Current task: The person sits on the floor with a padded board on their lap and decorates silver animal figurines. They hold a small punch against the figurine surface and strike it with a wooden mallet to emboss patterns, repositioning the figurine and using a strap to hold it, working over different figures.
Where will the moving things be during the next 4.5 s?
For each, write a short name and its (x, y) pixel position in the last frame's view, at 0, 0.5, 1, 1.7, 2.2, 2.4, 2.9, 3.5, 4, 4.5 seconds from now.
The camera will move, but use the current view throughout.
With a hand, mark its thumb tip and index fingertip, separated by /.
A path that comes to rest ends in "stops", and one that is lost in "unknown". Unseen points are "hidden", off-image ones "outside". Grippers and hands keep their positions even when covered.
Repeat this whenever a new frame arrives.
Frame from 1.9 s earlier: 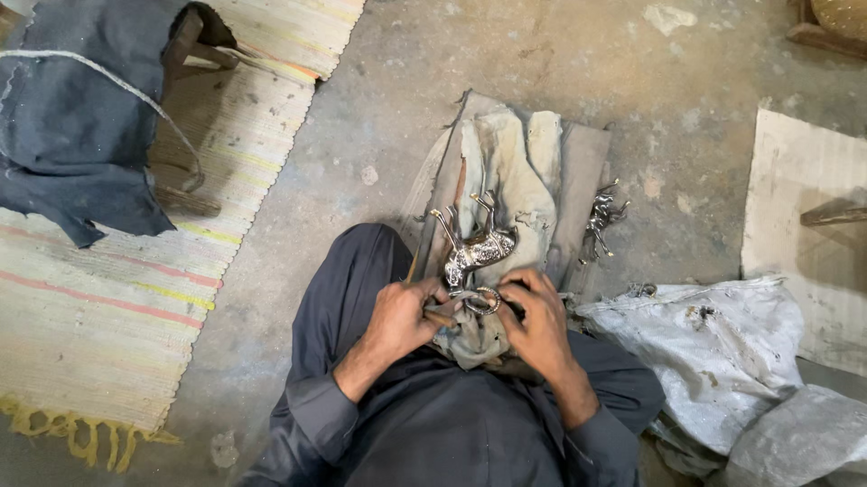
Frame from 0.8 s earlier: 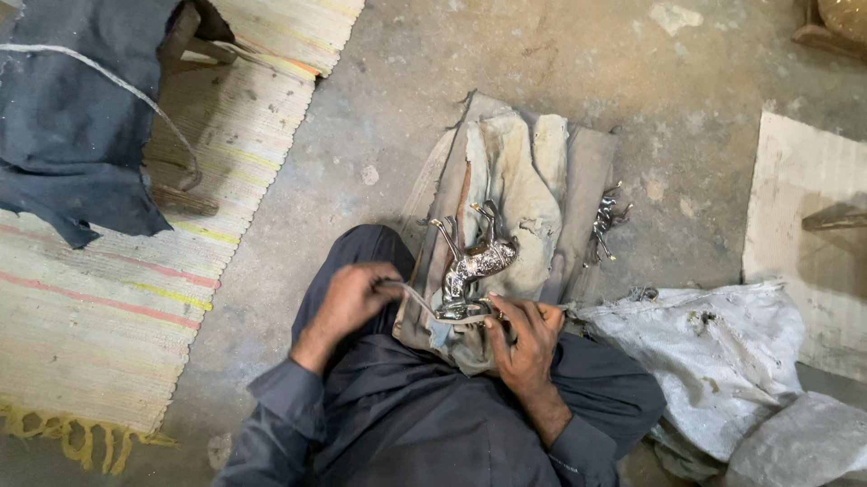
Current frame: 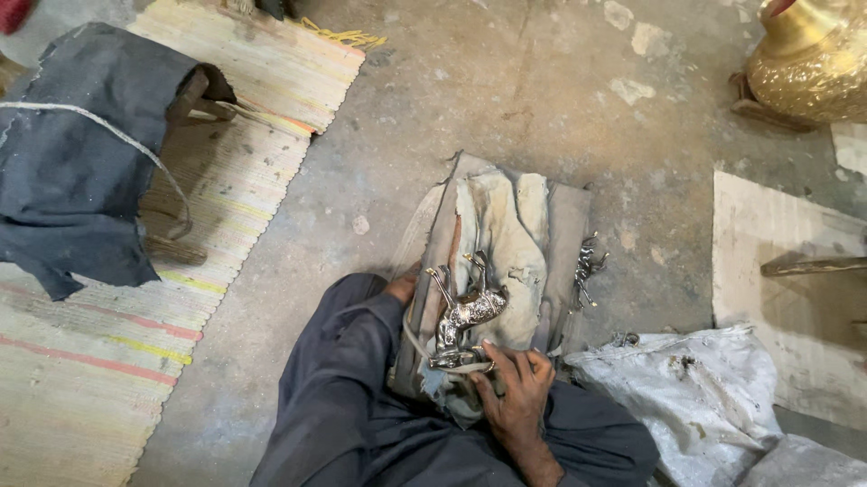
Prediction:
thin cloth strap: (467, 368) (470, 367) (470, 364) (469, 364) (467, 361) (467, 360) (492, 359) stops
small metal punch: hidden hidden hidden hidden hidden hidden (369, 279) (466, 279) (494, 300) (490, 305)
dark wooden mallet stick: hidden hidden hidden hidden hidden hidden hidden hidden (609, 400) (599, 341)
left hand: (451, 276)/(453, 266) (442, 255)/(439, 250) (444, 268)/(439, 260) (437, 268)/(435, 264) (440, 266)/(444, 255) (429, 270)/(432, 250) (377, 287)/(375, 276) (466, 305)/(467, 278) (485, 316)/(490, 295) (477, 316)/(489, 301)
right hand: (471, 374)/(488, 342) (473, 370)/(491, 339) (477, 367)/(493, 335) (478, 369)/(494, 338) (480, 367)/(495, 336) (479, 367)/(494, 335) (572, 350)/(579, 338) (513, 436)/(521, 411) (595, 406)/(598, 392) (592, 356)/(593, 304)

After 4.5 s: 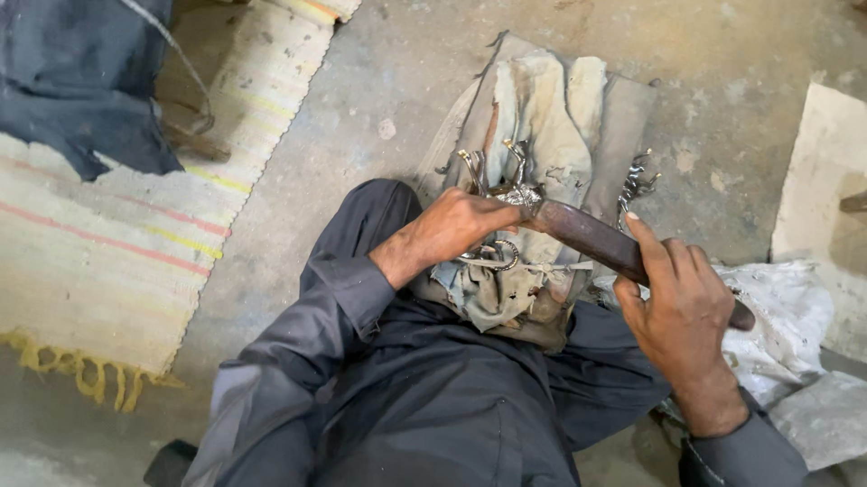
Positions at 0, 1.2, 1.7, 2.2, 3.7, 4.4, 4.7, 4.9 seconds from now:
small metal punch: (520, 219) (521, 214) (520, 219) (518, 220) (491, 205) (482, 205) (489, 219) (486, 218)
dark wooden mallet stick: (637, 261) (653, 253) (662, 255) (653, 248) (651, 212) (614, 228) (631, 217) (642, 219)
left hand: (506, 230)/(520, 214) (494, 226)/(515, 206) (488, 225)/(513, 209) (489, 228)/(505, 211) (490, 221)/(480, 203) (485, 227)/(479, 200) (469, 236)/(481, 215) (477, 234)/(477, 217)
right hand: (626, 276)/(637, 220) (642, 266)/(655, 220) (638, 266)/(648, 222) (638, 264)/(650, 219) (629, 226)/(625, 176) (588, 248)/(595, 211) (619, 234)/(615, 185) (629, 234)/(624, 197)

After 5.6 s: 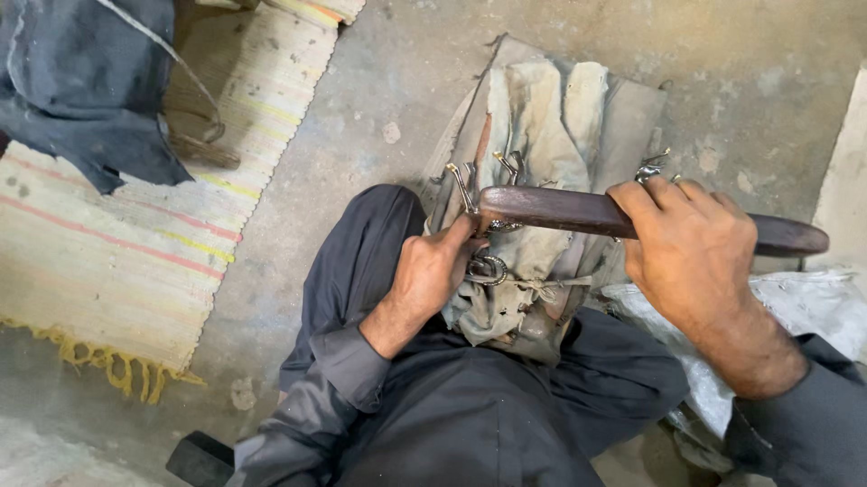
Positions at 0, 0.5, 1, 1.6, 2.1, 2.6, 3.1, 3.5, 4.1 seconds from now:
small metal punch: (482, 225) (482, 224) (485, 219) (487, 220) (488, 220) (492, 218) (494, 219) (458, 210) (487, 225)
dark wooden mallet stick: (650, 221) (641, 210) (638, 193) (653, 202) (653, 202) (651, 202) (653, 203) (651, 226) (639, 224)
right hand: (636, 232)/(623, 197) (630, 228)/(622, 186) (629, 215)/(621, 180) (634, 217)/(629, 175) (637, 214)/(636, 175) (638, 215)/(645, 183) (639, 217)/(650, 185) (630, 242)/(624, 208) (626, 230)/(635, 191)

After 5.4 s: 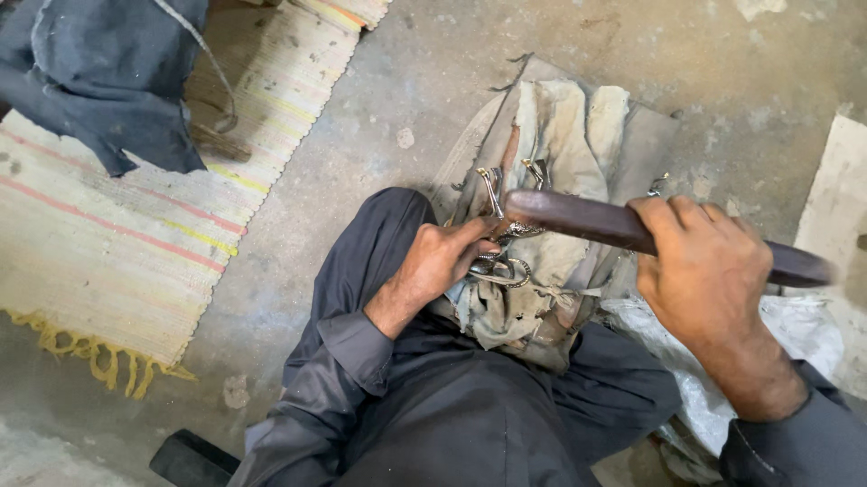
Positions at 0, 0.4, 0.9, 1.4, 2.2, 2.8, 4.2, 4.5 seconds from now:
small metal punch: (499, 229) (457, 190) (547, 229) (550, 244) (540, 233) (539, 231) (524, 228) (514, 218)
dark wooden mallet stick: (664, 237) (629, 249) (641, 276) (665, 293) (682, 292) (670, 286) (657, 254) (675, 243)
left hand: (481, 249)/(499, 220) (476, 218)/(468, 194) (532, 242)/(539, 224) (509, 240)/(540, 231) (504, 232)/(535, 222) (501, 236)/(532, 219) (496, 240)/(505, 226) (495, 234)/(512, 210)
right hand: (647, 254)/(643, 207) (618, 269)/(629, 240) (620, 281)/(648, 262) (661, 300)/(675, 275) (659, 295)/(676, 268) (654, 298)/(662, 260) (649, 265)/(647, 227) (649, 251)/(651, 206)

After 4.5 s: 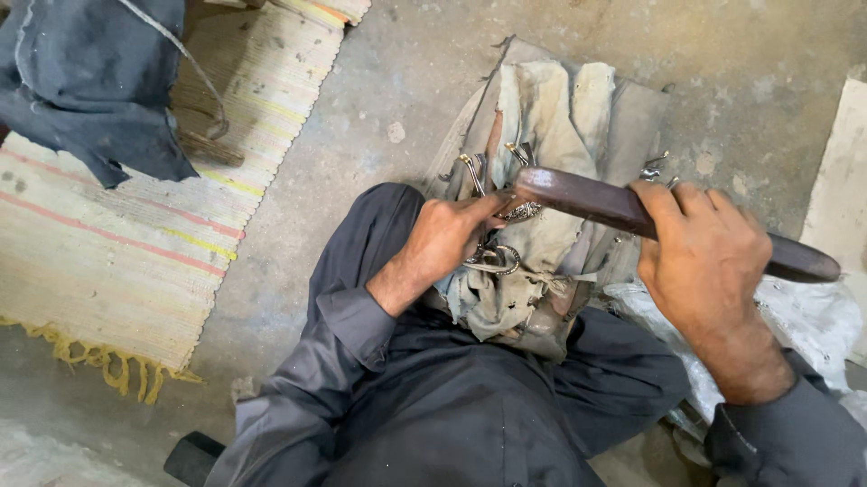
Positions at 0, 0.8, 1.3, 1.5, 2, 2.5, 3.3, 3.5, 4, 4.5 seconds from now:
small metal punch: (508, 207) (488, 209) (489, 208) (487, 211) (483, 210) (487, 209) (489, 193) (482, 189) (445, 179) (515, 193)
dark wooden mallet stick: (673, 223) (624, 194) (643, 184) (645, 188) (633, 167) (635, 172) (588, 357) (574, 368) (575, 367) (627, 327)
left hand: (490, 225)/(505, 199) (479, 229)/(482, 205) (488, 227)/(480, 204) (490, 227)/(476, 213) (489, 230)/(477, 210) (490, 232)/(482, 209) (510, 219)/(502, 197) (506, 216)/(500, 196) (459, 199)/(458, 176) (502, 225)/(512, 194)
right hand: (648, 233)/(646, 186) (607, 203)/(614, 166) (627, 202)/(618, 159) (627, 206)/(617, 168) (624, 198)/(624, 160) (631, 204)/(624, 170) (561, 321)/(562, 327) (558, 312)/(556, 312) (557, 318)/(552, 315) (607, 327)/(607, 308)

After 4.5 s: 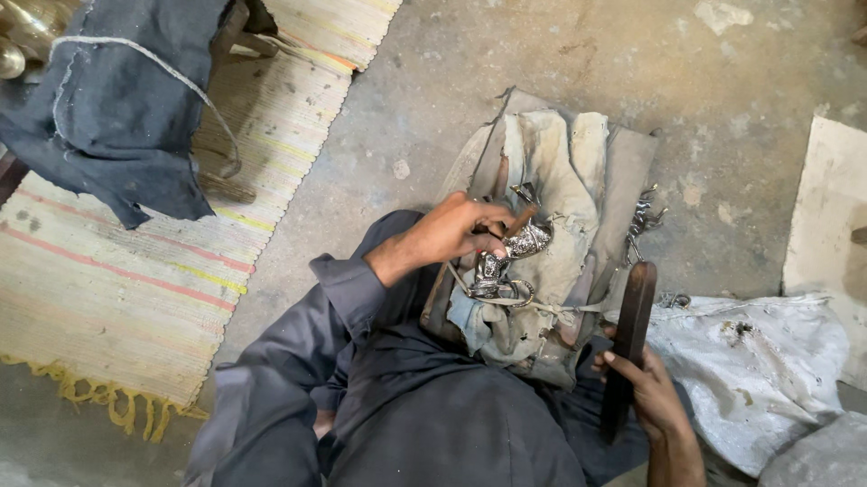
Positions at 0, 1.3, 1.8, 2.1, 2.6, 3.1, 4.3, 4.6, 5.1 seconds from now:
dark wooden mallet stick: (627, 352) (658, 251) (685, 239) (637, 269) (656, 265) (646, 243) (659, 275) (638, 265) (659, 254)
right hand: (608, 352)/(606, 333) (633, 273)/(658, 253) (646, 262)/(672, 245) (633, 293)/(641, 267) (646, 276)/(645, 239) (633, 267)/(654, 244) (642, 284)/(634, 251) (628, 284)/(629, 249) (644, 266)/(645, 226)

